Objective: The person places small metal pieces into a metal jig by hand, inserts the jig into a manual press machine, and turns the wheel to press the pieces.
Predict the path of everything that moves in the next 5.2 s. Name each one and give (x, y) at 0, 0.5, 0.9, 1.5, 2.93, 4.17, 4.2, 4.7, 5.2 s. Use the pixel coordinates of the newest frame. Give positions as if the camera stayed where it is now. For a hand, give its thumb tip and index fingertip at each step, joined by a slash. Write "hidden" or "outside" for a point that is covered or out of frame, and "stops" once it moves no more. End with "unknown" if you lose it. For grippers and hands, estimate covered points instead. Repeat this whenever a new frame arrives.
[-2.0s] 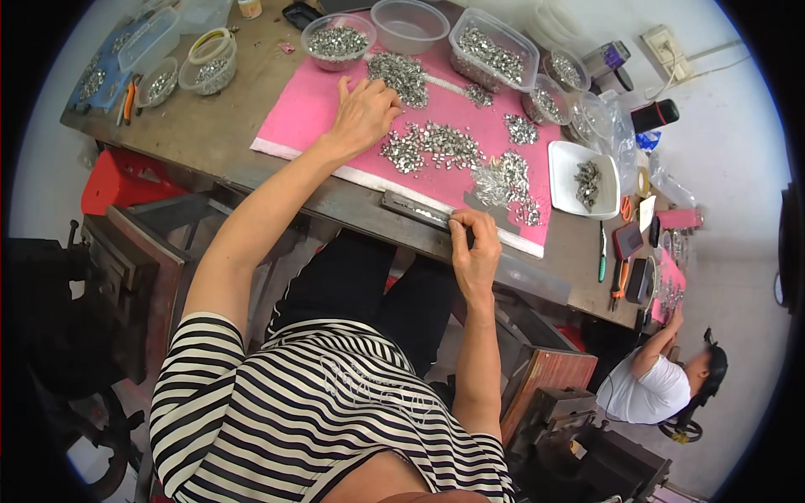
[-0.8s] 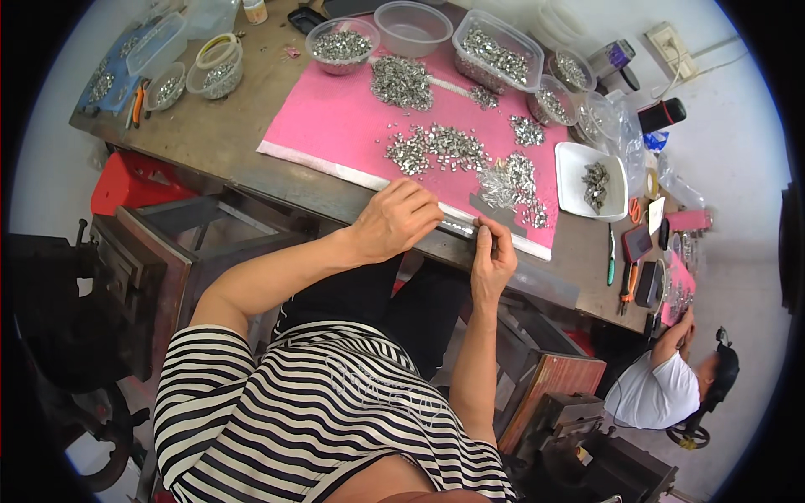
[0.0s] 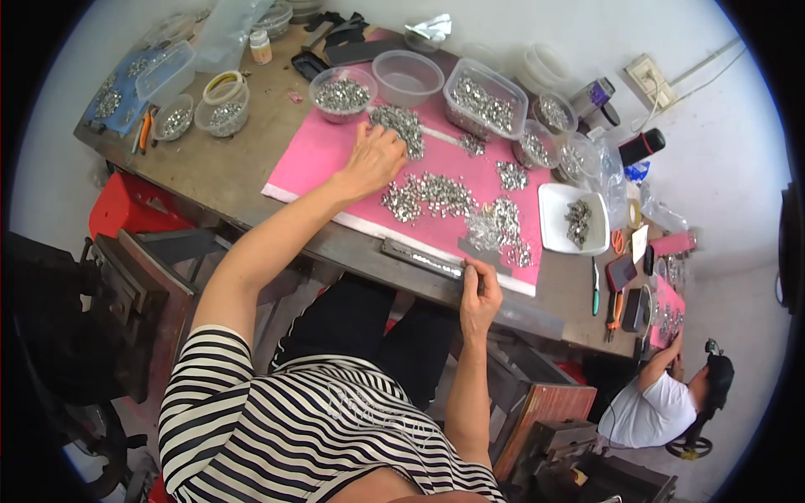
left hand: (402, 161)/(398, 154) (424, 252)/(427, 249) (428, 258)/(428, 254) (430, 265)/(429, 258) (430, 234)/(431, 230) (432, 259)/(432, 253) (432, 259)/(432, 254) (433, 263)/(431, 256) (431, 267)/(432, 261)
right hand: (470, 266)/(467, 261) (470, 267)/(466, 262) (469, 265)/(466, 261) (470, 267)/(467, 263) (484, 261)/(486, 254) (449, 266)/(454, 263) (449, 266)/(454, 263) (458, 266)/(461, 261) (463, 250)/(466, 245)

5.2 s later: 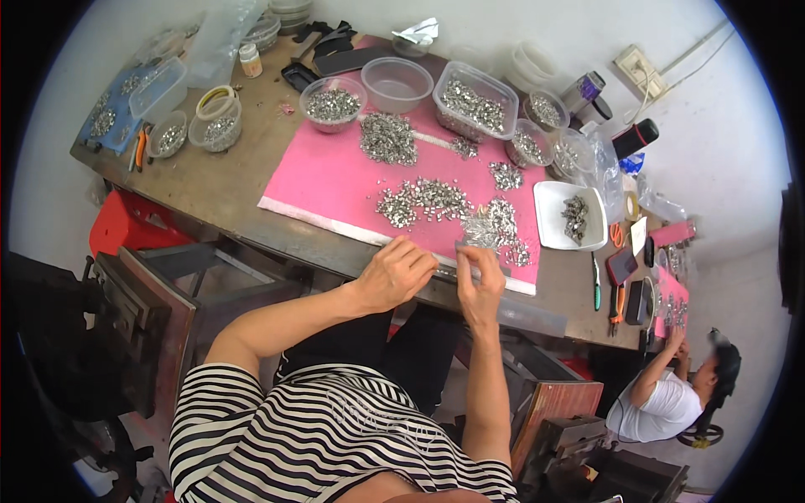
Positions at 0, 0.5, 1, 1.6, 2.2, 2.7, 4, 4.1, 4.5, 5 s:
long dark metal jig: (439, 269) (438, 273) (440, 274) (439, 277) (432, 272) (430, 270) (430, 264) (433, 265) (425, 258) (426, 254)
left hand: (429, 272)/(430, 266) (426, 278)/(436, 261) (427, 277)/(435, 263) (425, 280)/(434, 264) (424, 276)/(433, 258) (423, 276)/(431, 257) (411, 272)/(439, 262) (412, 270)/(438, 257) (408, 261)/(422, 242) (407, 260)/(419, 242)
right hand: (461, 254)/(463, 248) (419, 166)/(422, 163) (417, 168)/(425, 166) (439, 208)/(446, 209) (439, 239)/(443, 236) (447, 269)/(450, 264) (469, 270)/(469, 267) (470, 270)/(470, 266) (462, 261)/(461, 258) (452, 265)/(459, 255)

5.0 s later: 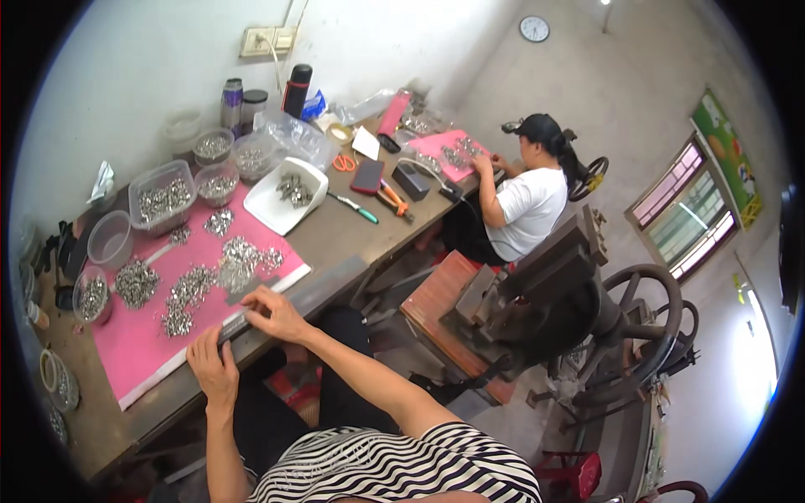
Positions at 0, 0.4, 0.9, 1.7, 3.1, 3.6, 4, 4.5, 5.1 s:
long dark metal jig: (231, 327) (223, 341) (337, 309) (485, 310) (493, 303) (493, 302) (487, 303) (484, 290) (485, 313)
left hand: (223, 345)/(213, 326) (202, 368)/(189, 350) (292, 314)/(294, 290) (486, 291)/(493, 284) (489, 339)/(494, 296) (491, 338)/(495, 297) (486, 335)/(488, 293) (481, 278)/(495, 265) (470, 313)/(474, 300)
right hand: (248, 315)/(245, 304) (261, 339)/(246, 312) (375, 336)/(383, 309) (461, 328)/(483, 329) (678, 310)/(678, 317) (661, 354)/(665, 361) (638, 379)/(648, 385) (668, 304)/(680, 303) (679, 302)/(691, 293)

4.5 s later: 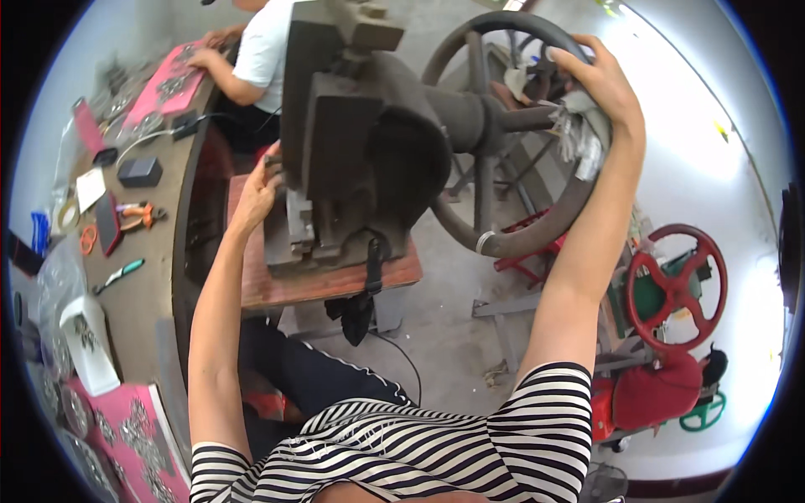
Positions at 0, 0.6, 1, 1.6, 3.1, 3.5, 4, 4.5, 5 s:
long dark metal jig: (287, 189) (300, 229) (200, 397) (205, 474) (199, 477) (203, 488) (201, 492) (209, 480) (208, 478)
dark iron press handwheel: (509, 126) (488, 123) stops
left hand: (272, 182)/(274, 153) (286, 245)/(275, 231) (210, 419)/(193, 418) (221, 489)/(209, 492) (207, 485)/(195, 483) outside outside outside outside
right hand: (549, 49)/(564, 39) (577, 46)/(592, 26) (225, 379)/(194, 354) (203, 440)/(186, 445) (201, 460)/(177, 452) (203, 464)/(178, 455) (199, 462)/(174, 454) outside outside

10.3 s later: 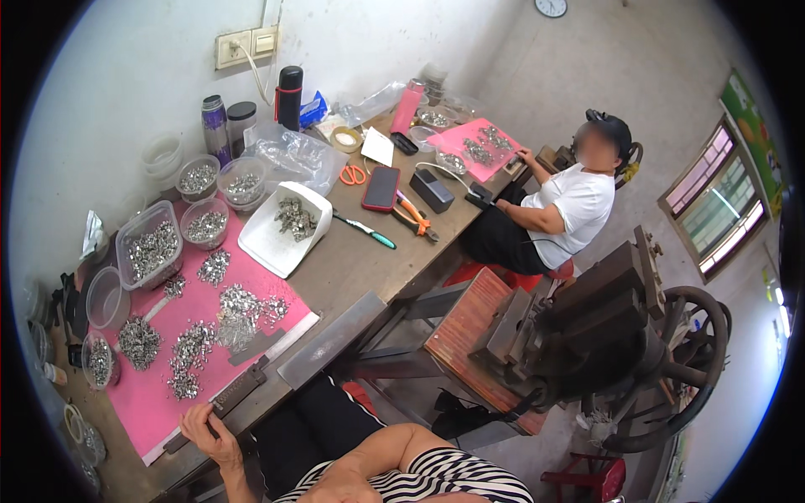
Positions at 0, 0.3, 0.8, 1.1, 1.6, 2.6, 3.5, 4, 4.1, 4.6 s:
long dark metal jig: (239, 389) (240, 379) (236, 394) (216, 405) (219, 406) (211, 406) stops
left hand: (209, 415)/(209, 408) (208, 405)/(208, 398) (213, 412)/(211, 406) (222, 404)/(215, 398) (236, 409)/(214, 396) (239, 384)/(226, 374) (269, 313)/(269, 311) stops

